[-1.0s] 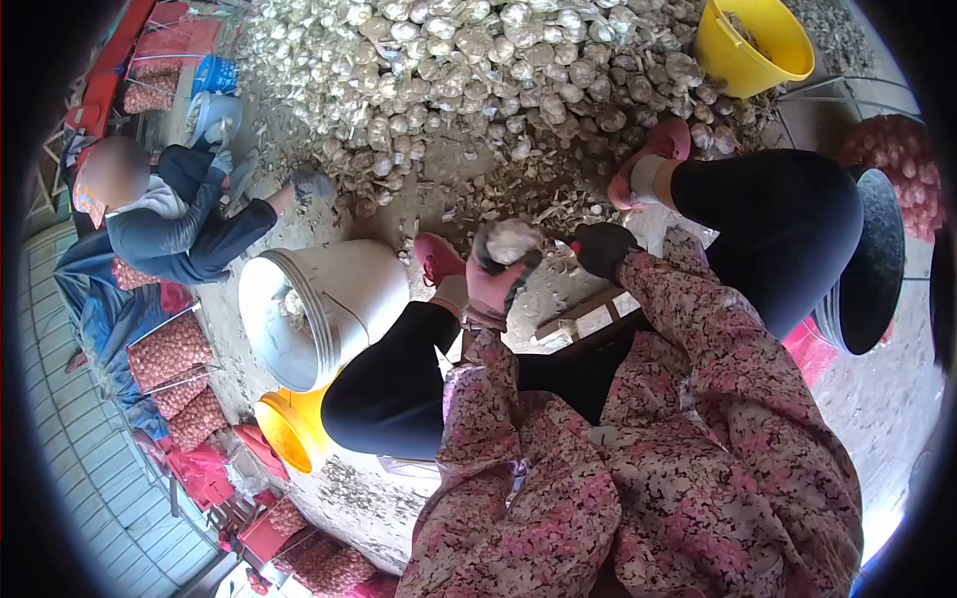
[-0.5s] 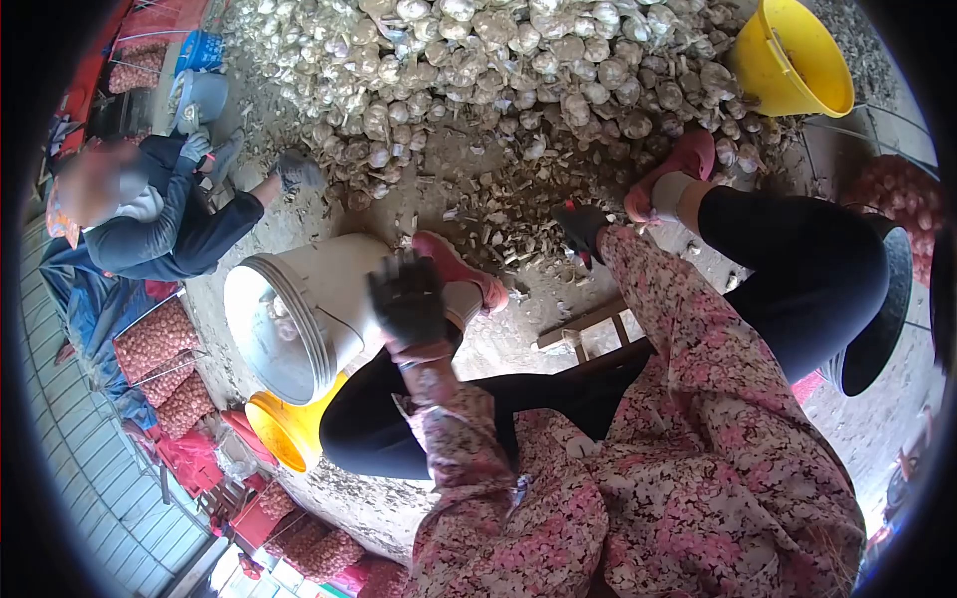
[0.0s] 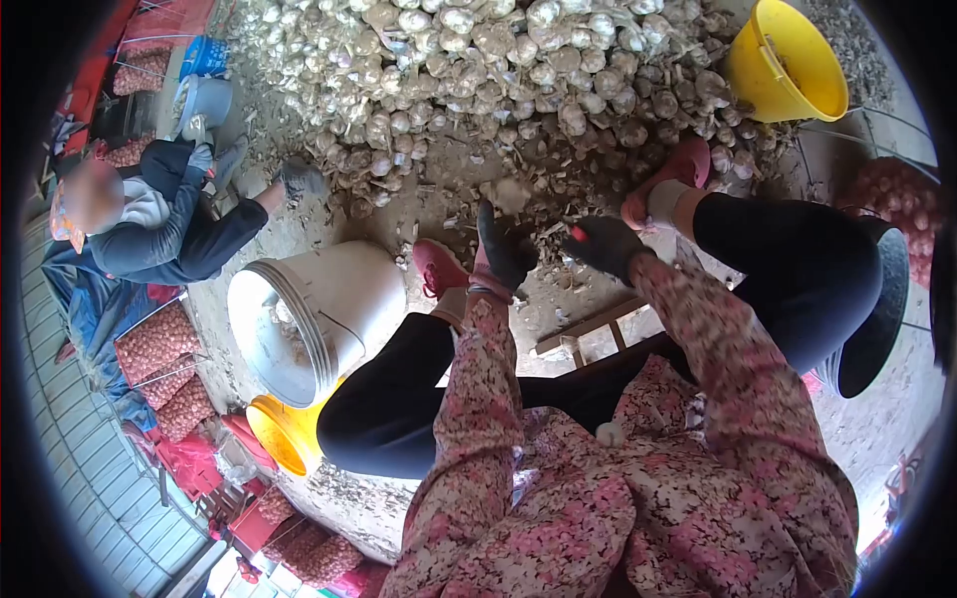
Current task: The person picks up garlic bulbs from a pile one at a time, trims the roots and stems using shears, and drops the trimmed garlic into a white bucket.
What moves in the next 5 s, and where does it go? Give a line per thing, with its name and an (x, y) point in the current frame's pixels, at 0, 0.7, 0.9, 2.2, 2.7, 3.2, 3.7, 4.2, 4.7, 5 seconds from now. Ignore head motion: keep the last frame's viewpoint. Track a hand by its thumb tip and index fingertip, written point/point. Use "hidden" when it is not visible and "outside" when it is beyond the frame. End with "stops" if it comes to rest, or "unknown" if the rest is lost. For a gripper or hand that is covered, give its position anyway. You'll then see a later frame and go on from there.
red-handled shears: (565, 227) (552, 270) (555, 266) (555, 285) (565, 298) (572, 280) (607, 251) (622, 199) (572, 243) (569, 258)
garlic bulb: (511, 196) (496, 253) (508, 255) (507, 273) (519, 294) (465, 305) hidden hidden hidden hidden
garlic bulb: hidden hidden hidden hidden hidden hidden hidden (563, 113) (515, 216) (511, 235)
left hand: (487, 207)/(513, 212) (517, 258)/(486, 236) (532, 268)/(494, 243) (526, 285)/(510, 263) (541, 313)/(532, 285) (467, 323)/(460, 287) (504, 195)/(494, 180) (577, 124)/(562, 115) (533, 238)/(511, 205) (537, 257)/(502, 214)
right hand: (564, 244)/(579, 237) (570, 291)/(577, 249) (577, 293)/(581, 241) (576, 316)/(572, 264) (593, 318)/(578, 281) (583, 294)/(589, 281) (592, 239)/(590, 255) (606, 213)/(616, 208) (585, 270)/(597, 218) (581, 291)/(592, 239)

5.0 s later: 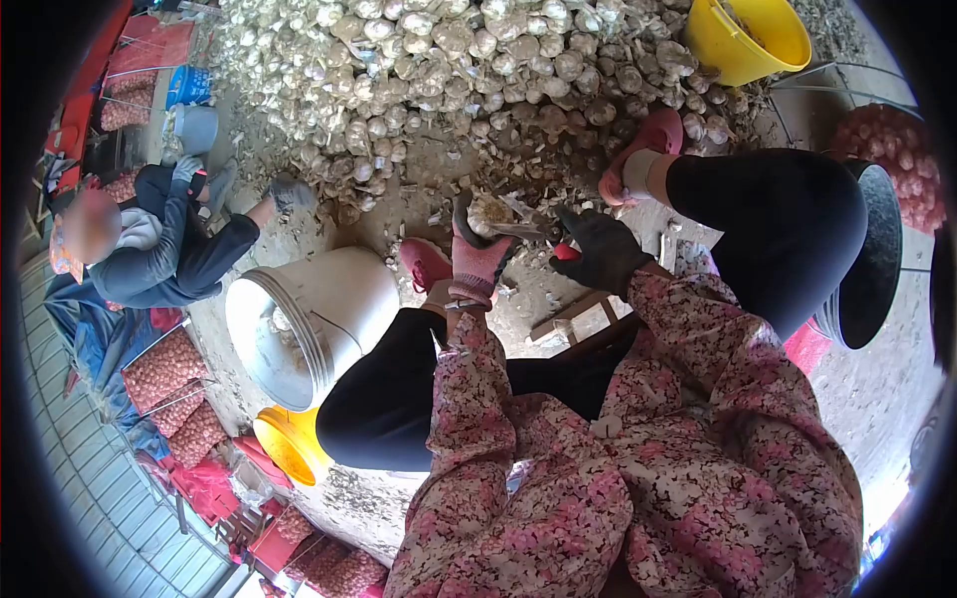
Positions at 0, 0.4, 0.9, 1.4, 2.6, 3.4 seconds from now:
red-handled shears: (544, 232) (545, 232) (546, 251) (557, 237) (544, 256) (543, 135)
garlic bulb: (486, 217) (496, 218) (502, 242) (475, 236) (470, 253) hidden
left hand: (513, 234)/(475, 197) (517, 238)/(487, 205) (522, 255)/(500, 233) (478, 252)/(479, 229) (455, 264)/(471, 253) (478, 217)/(503, 210)
right hand: (559, 263)/(565, 211) (558, 261)/(564, 214) (576, 271)/(573, 253) (556, 256)/(565, 241) (546, 289)/(554, 291) (568, 147)/(574, 132)

